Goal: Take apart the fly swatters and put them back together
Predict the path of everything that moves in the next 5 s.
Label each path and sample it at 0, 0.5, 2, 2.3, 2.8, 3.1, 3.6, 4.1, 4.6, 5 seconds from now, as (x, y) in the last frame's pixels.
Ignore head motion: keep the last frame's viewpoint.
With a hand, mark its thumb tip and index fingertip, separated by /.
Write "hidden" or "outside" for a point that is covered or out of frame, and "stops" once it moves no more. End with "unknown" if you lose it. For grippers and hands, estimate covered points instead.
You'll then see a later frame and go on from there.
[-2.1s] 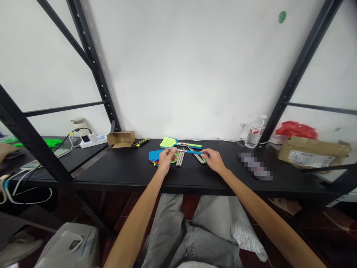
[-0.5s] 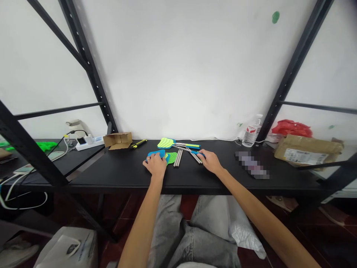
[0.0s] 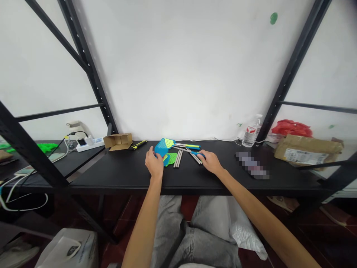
blue fly swatter head: (161, 148) hidden (157, 148) (158, 148) (157, 151) (158, 151) (160, 152) (153, 149) (153, 149) (156, 150)

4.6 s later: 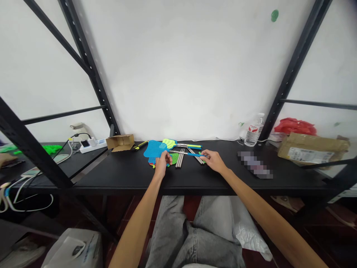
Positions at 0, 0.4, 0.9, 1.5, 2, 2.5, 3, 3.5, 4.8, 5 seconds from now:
blue fly swatter head: (155, 150) (158, 150) (158, 150) (159, 152) (159, 151) (170, 142) (165, 146) stops
metal rod with blue handle: (187, 154) (189, 154) (189, 154) (189, 155) (189, 155) (193, 145) (186, 146) stops
left hand: (167, 151)/(168, 158) (170, 152)/(171, 159) (170, 151)/(173, 161) (171, 152)/(173, 162) (170, 152)/(173, 161) (176, 154)/(177, 163) (177, 156)/(177, 164) (178, 156)/(177, 165) (184, 164)/(181, 170) (186, 162)/(183, 164)
right hand: (200, 157)/(201, 156) (202, 155)/(202, 159) (203, 153)/(203, 160) (201, 154)/(200, 161) (197, 159)/(197, 157) (201, 147)/(200, 146) (193, 146)/(193, 145) (195, 144)/(195, 143) (198, 159)/(198, 160) (197, 161)/(195, 161)

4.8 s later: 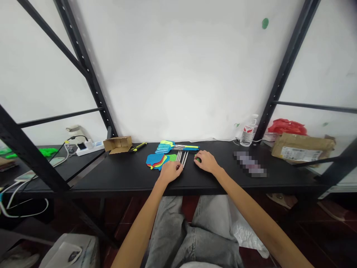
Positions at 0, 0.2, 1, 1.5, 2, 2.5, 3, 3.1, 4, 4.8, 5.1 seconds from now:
green swatter handle: (198, 159) (197, 160) (198, 159) (197, 160) (195, 158) (197, 155) (197, 156) (197, 156) (202, 153) (199, 155) (199, 156)
silver metal rod: (185, 159) (185, 156) (188, 156) (189, 155) (188, 150) (187, 146) (186, 147) (186, 147) (183, 152) (171, 144) (177, 151)
left hand: (182, 165)/(179, 171) (184, 163)/(181, 165) (187, 160)/(184, 161) (187, 158)/(184, 161) (184, 155)/(185, 149) (183, 152)/(185, 150) (182, 152)/(183, 150) (181, 153)/(183, 150) (177, 154)/(181, 151) (180, 150)/(181, 151) (186, 151)/(186, 152)
right hand: (196, 160)/(196, 160) (194, 162)/(193, 162) (195, 161)/(195, 160) (195, 162)/(192, 161) (200, 161)/(191, 154) (201, 159)/(192, 154) (201, 159)/(193, 154) (200, 159)/(193, 155) (199, 154)/(197, 154) (198, 155)/(196, 156) (196, 157)/(194, 154)

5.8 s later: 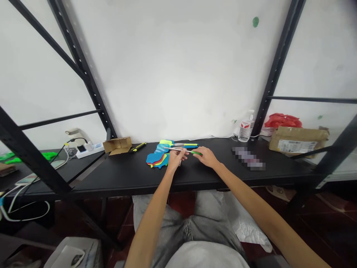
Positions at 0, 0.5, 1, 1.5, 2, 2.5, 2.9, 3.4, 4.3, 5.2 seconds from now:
green fly swatter head: (170, 156) (170, 156) (170, 156) (170, 156) (170, 156) (170, 156) (170, 156) (170, 156) (167, 151) (160, 147)
left hand: (186, 149)/(187, 150) (191, 153)/(190, 153) (180, 146)/(181, 148) (183, 148)/(184, 149) (183, 148)/(184, 154) (169, 160)/(166, 165) (168, 162)/(164, 166) (169, 161)/(165, 163) (164, 158)/(163, 151) unknown

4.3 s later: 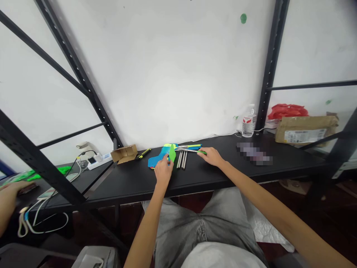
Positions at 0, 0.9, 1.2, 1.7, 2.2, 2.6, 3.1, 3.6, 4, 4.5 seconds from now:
green fly swatter head: (172, 154) (164, 151) (162, 150) (164, 153) stops

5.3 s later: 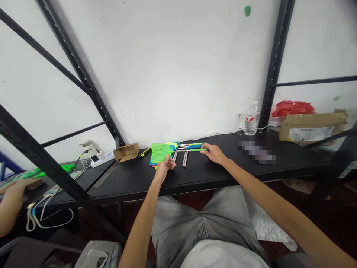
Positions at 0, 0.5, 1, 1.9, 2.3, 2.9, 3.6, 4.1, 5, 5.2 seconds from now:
green fly swatter head: (161, 153) (163, 153) (164, 155) (170, 147) stops
silver metal rod: (186, 159) (186, 159) (186, 159) (186, 159) (186, 159) (184, 160) (188, 156) (194, 144) (204, 148) hidden
left hand: (170, 155)/(172, 161) (172, 157)/(175, 163) (172, 155)/(176, 162) (183, 162)/(184, 157) (181, 162)/(180, 164) (184, 163)/(181, 166) (181, 159)/(180, 162) (185, 150)/(187, 144) (194, 151)/(195, 150) (192, 150)/(193, 149)
right hand: (202, 151)/(202, 151) (203, 151)/(203, 154) (198, 154)/(198, 154) (201, 147)/(201, 146) (207, 153)/(209, 152) (208, 155)/(211, 157) (208, 152)/(211, 154) (208, 149)/(210, 152) (207, 149)/(207, 150) (208, 149)/(207, 149)

